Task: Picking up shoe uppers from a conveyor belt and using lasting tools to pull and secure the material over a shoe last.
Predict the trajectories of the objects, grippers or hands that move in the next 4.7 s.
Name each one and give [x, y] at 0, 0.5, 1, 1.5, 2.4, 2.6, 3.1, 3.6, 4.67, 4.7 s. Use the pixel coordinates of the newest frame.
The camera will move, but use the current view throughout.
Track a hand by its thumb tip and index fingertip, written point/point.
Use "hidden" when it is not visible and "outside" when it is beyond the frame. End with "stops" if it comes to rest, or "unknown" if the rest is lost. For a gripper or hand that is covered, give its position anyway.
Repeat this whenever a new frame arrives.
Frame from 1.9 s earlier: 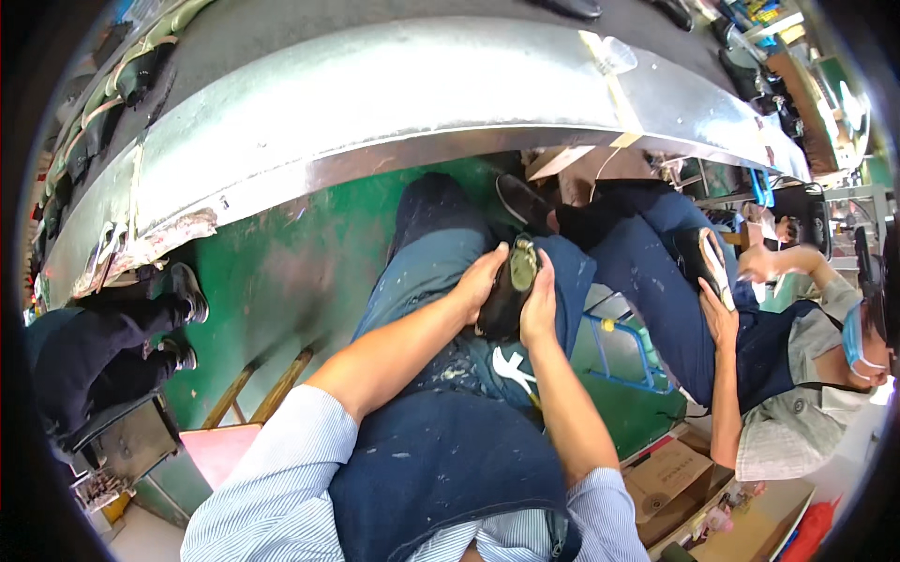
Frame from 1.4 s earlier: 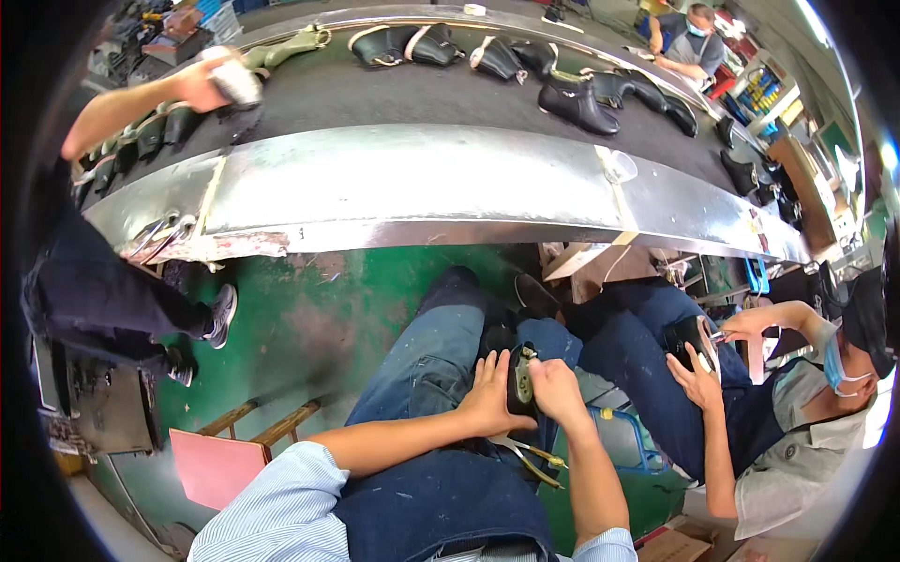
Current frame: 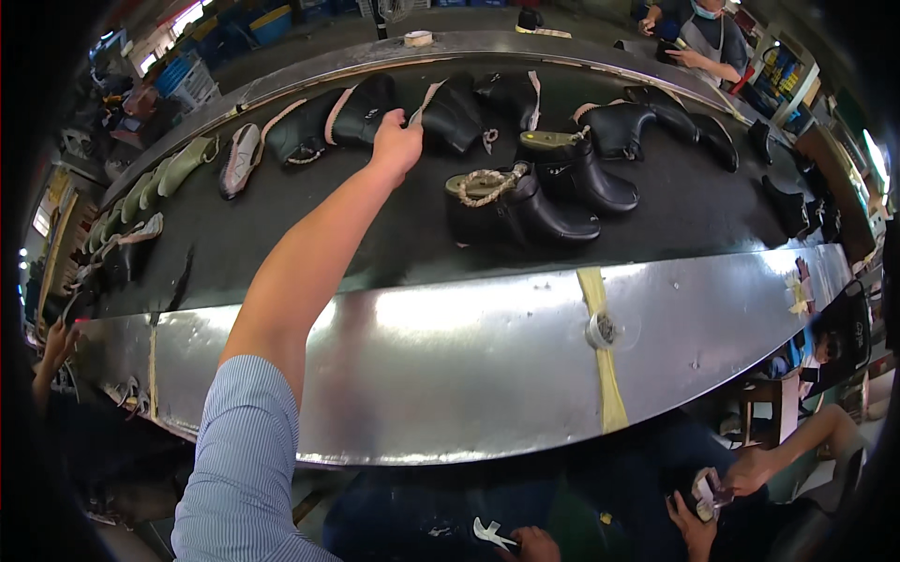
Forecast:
black boot with serrated tan edge: [450, 115] [436, 117] [324, 350] stops
black buckled boot with serrated tan edge: [360, 112] [360, 112] [360, 112] [374, 106] [215, 461] [302, 555] [412, 547] [444, 536] [416, 545] [417, 550]
lasting pliers with yellow handles: [495, 537] [502, 515] [499, 511] [505, 519] outside outside outside outside outside outside
left hand: [419, 124]/[401, 110] [413, 101]/[416, 116] [340, 257]/[375, 230] [365, 94]/[363, 108] [175, 429]/[230, 407] [255, 519]/[314, 512] [379, 528]/[418, 524] [417, 525]/[443, 523] [383, 532]/[407, 516] [380, 537]/[405, 517]
right hand: [504, 546]/[515, 536] [506, 524]/[520, 513] [502, 522]/[515, 512] [507, 520]/[520, 509] outside outside outside outside outside outside

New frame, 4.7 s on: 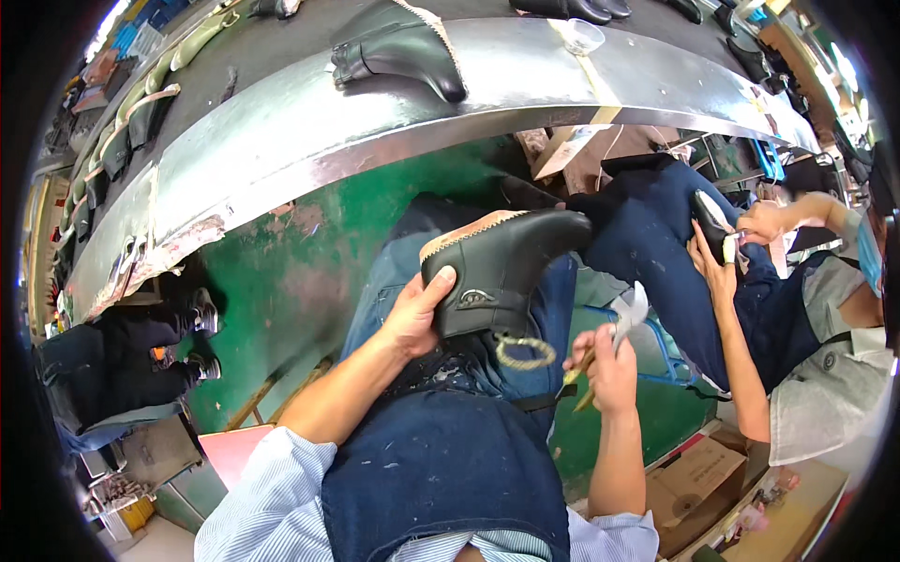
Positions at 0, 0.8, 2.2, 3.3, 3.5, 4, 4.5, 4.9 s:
black buckled boot with serrated tan edge: [495, 267] [445, 284] [426, 294] [491, 296] [500, 291] [496, 298] [499, 289] [497, 297]
lasting pliers with yellow handles: [609, 341] [563, 307] [504, 276] [558, 335] [552, 356] [518, 357] [539, 329] [520, 327]
left hand: [450, 268]/[465, 260] [468, 265]/[465, 208] [449, 269]/[455, 232] [482, 332]/[483, 284] [493, 342]/[484, 279] [499, 348]/[484, 280] [499, 348]/[485, 281] [462, 267]/[483, 275]
right hand: [599, 327]/[588, 339] [540, 325]/[541, 308] [493, 312]/[500, 297] [549, 356]/[547, 338] [553, 389]/[554, 364] [531, 388]/[523, 362] [554, 361]/[556, 342] [524, 350]/[526, 328]

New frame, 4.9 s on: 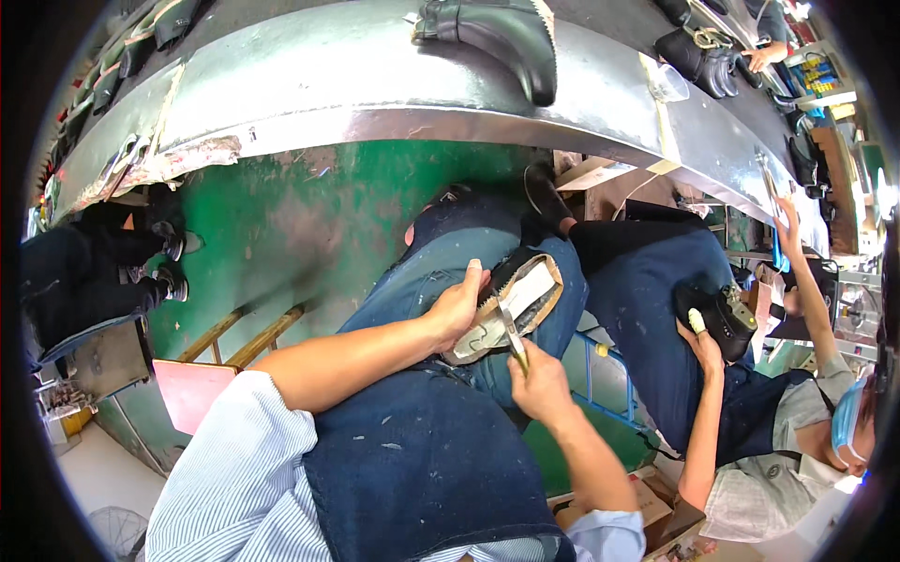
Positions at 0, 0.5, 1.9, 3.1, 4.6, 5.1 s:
black buckled boot with serrated tan edge: [506, 306] [520, 310] [511, 301] [515, 318] [525, 306] [524, 304]
lasting pliers with yellow handles: [513, 337] [540, 325] [534, 319] [543, 373] [549, 329] [568, 330]
left hand: [474, 262]/[488, 273] [506, 297]/[510, 268] [482, 313]/[475, 284] [508, 287]/[510, 281] [513, 315]/[523, 268] [515, 306]/[537, 278]
right hand: [511, 360]/[519, 339] [544, 355]/[559, 325] [534, 334]/[531, 340] [533, 406]/[536, 382] [541, 352]/[536, 349] [566, 351]/[553, 351]

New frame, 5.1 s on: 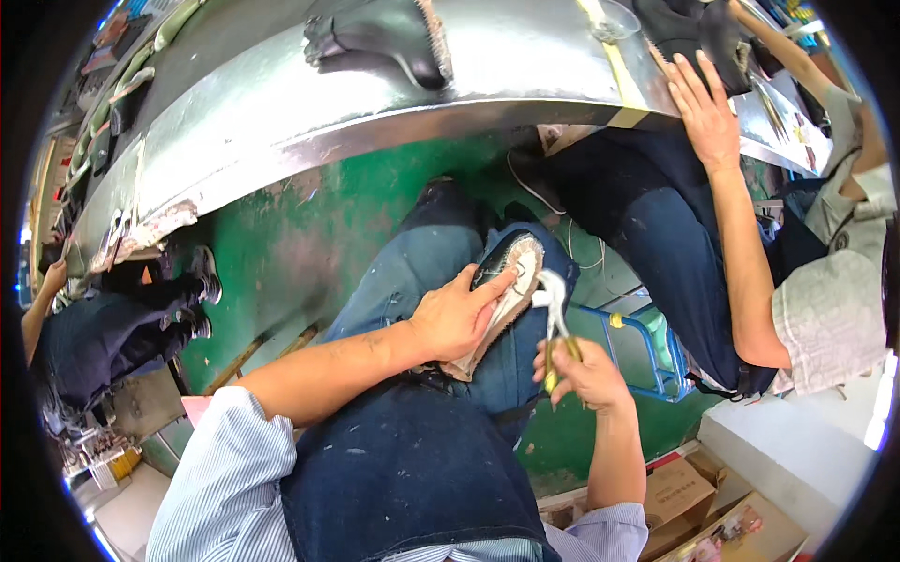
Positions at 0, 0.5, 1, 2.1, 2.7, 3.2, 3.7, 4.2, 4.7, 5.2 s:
black boot with serrated tan edge: [385, 35] [385, 35] [385, 35] [385, 35] [385, 35] [385, 35] [356, 86] [392, 186] [459, 316] [454, 316]
black buckled boot with serrated tan edge: [498, 302] [499, 300] [501, 300] [498, 298] outside outside stops
lasting pliers with yellow handles: [554, 323] [548, 285] [518, 318] [541, 341] [542, 333] [541, 332] [543, 330] [536, 336] [514, 228] [523, 229]
left hand: [489, 305]/[510, 271] [493, 314]/[521, 284] [501, 315]/[480, 254] [518, 269]/[501, 250] outside outside [391, 19]/outside [390, 176]/[419, 74] [490, 266]/[503, 247] [486, 257]/[485, 243]
right hand: [553, 348]/[542, 347] [547, 297]/[546, 318] [516, 345]/[527, 332] [539, 356]/[524, 355] [550, 341]/[528, 351] [548, 340]/[526, 349] [548, 342]/[525, 347] [539, 348]/[521, 352] [507, 269]/[523, 250] [501, 277]/[518, 257]

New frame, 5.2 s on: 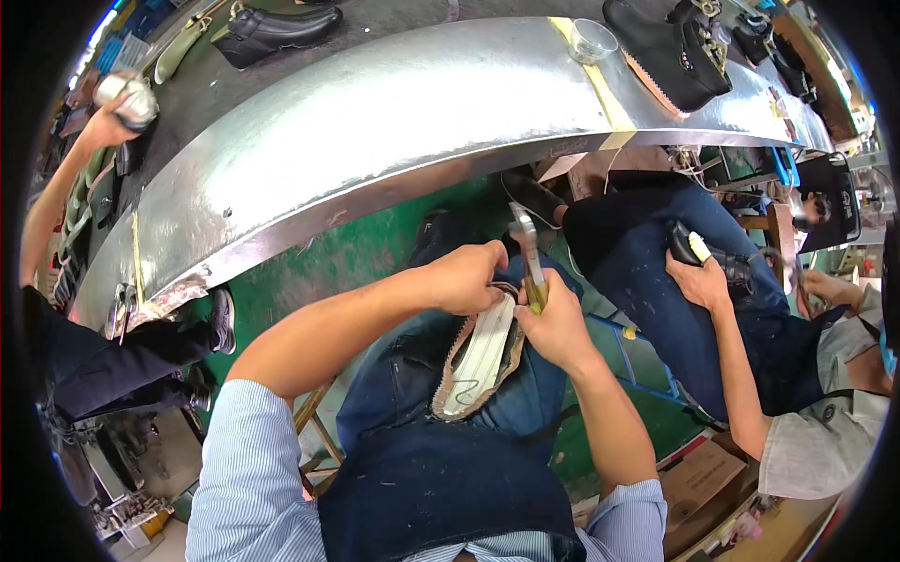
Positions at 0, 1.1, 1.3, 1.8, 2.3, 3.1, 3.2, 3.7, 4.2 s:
black boot with serrated tan edge: [475, 351] [465, 366] [454, 374] [443, 369] [448, 366] [462, 348] [465, 349] [503, 337] [508, 354]
lasting pliers with yellow handles: [530, 260] [535, 389] [510, 388] [488, 354] [491, 364] [521, 304] [525, 312] [585, 365] [557, 393]
left hand: [499, 292]/[495, 279] [480, 355]/[493, 304] [464, 364]/[475, 311] [438, 337]/[451, 294] [452, 330]/[459, 293] [447, 346]/[431, 298] [435, 364]/[430, 314] [460, 386]/[463, 321] [496, 316]/[510, 325]
right hand: [515, 309]/[529, 288] [530, 429]/[524, 408] [509, 432]/[496, 413] [492, 378]/[496, 359] [507, 399]/[514, 380] [492, 348]/[512, 327] [498, 355]/[511, 334] [562, 383]/[570, 358] [548, 426]/[545, 407]

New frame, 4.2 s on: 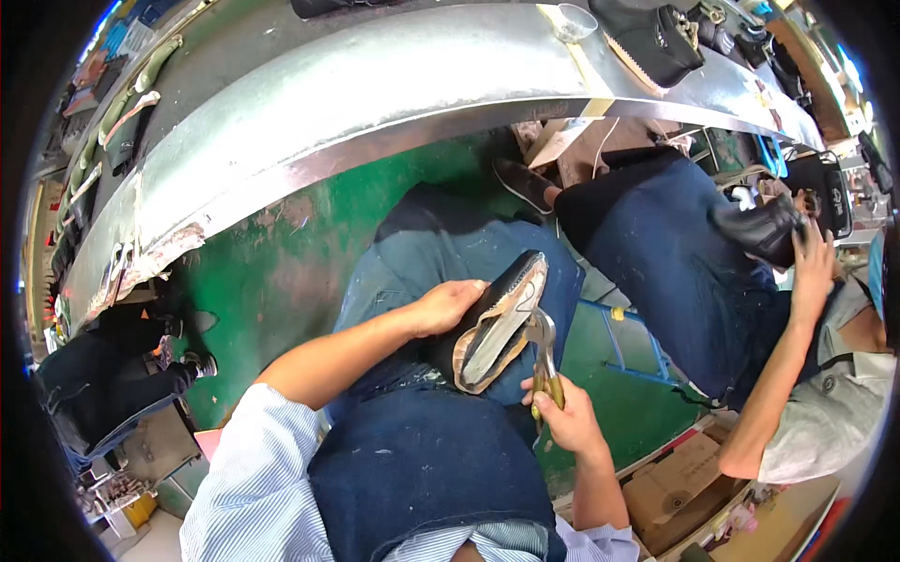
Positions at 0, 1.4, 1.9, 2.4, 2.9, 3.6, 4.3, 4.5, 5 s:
black boot with serrated tan edge: [495, 323] [498, 320] [502, 297] stops
lasting pliers with yellow handles: [544, 362] [526, 352] [529, 341] [528, 311] [524, 272] [515, 293] [517, 316] [520, 309] [511, 343]
left hand: [484, 282]/[498, 296] [480, 328]/[474, 291] [501, 311]/[479, 253] [494, 305]/[500, 255] [492, 304]/[507, 271] [496, 305]/[468, 257] [487, 335]/[465, 280] [486, 326]/[462, 270] [481, 358]/[455, 293]
right hand: [535, 396]/[533, 378] [540, 381]/[546, 367] [523, 376]/[519, 362] [518, 335]/[512, 334] [533, 288]/[544, 305] [526, 324]/[536, 317] [523, 344]/[534, 336] [525, 339]/[534, 334] [519, 363]/[530, 362]

